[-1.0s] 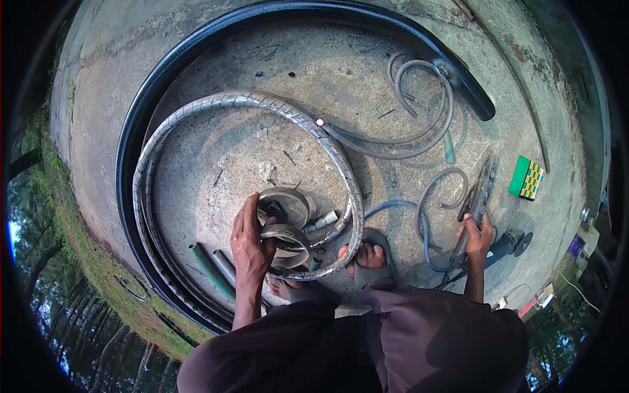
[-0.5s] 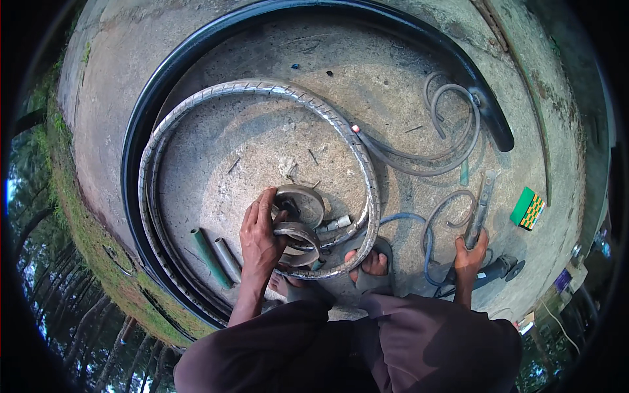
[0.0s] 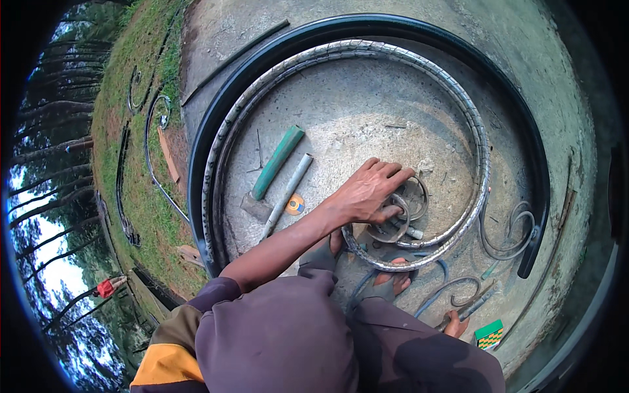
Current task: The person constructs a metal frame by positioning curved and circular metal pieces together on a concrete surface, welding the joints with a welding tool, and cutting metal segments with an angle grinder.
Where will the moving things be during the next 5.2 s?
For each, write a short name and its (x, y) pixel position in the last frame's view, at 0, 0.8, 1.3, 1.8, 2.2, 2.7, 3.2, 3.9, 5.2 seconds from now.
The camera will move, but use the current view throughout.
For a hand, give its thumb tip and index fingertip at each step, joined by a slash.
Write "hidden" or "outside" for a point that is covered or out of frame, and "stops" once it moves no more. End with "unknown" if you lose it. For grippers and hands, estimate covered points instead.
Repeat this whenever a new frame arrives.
welding electrode holder: (470, 309) (487, 297) (483, 301) (470, 315) (468, 317) (467, 315) (469, 318) (464, 317) hidden
left hand: (395, 210)/(410, 172) (290, 186)/(281, 165) (337, 130)/(330, 107) (359, 36)/(362, 16) (356, 40)/(359, 30) (363, 38)/(362, 26) (385, 45)/(371, 32) (388, 21)/(370, 22) (278, 287)/(263, 268)
right hand: (452, 313)/(462, 307) (467, 302)/(472, 300) (460, 311)/(470, 310) (444, 322)/(461, 322) (442, 321)/(456, 319) (444, 322)/(458, 317) (443, 325)/(459, 318) (443, 321)/(456, 322) (471, 298)/(487, 301)

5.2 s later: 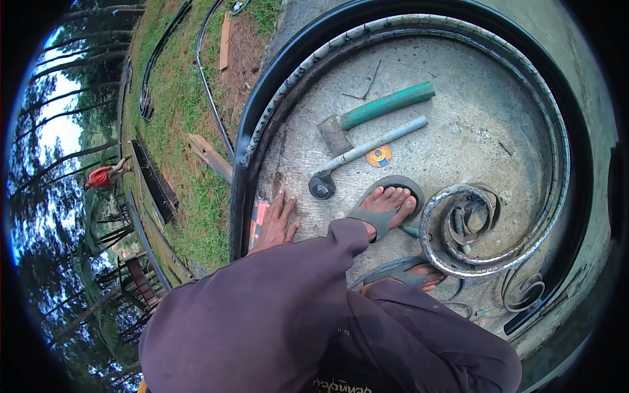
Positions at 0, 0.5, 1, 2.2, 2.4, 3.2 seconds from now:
red and white pack of welding rods: (259, 222) (259, 222) (259, 222) hidden hidden (503, 157)
left hand: (299, 224)/(293, 197) (298, 228)/(295, 207) (401, 201)/(394, 181) (385, 169)/(373, 153) (386, 173)/(375, 158) (499, 170)/(502, 165)
right hand: (449, 322)/(458, 333) (451, 325)/(461, 336) (432, 320)/(442, 332) (428, 313)/(439, 330) stops

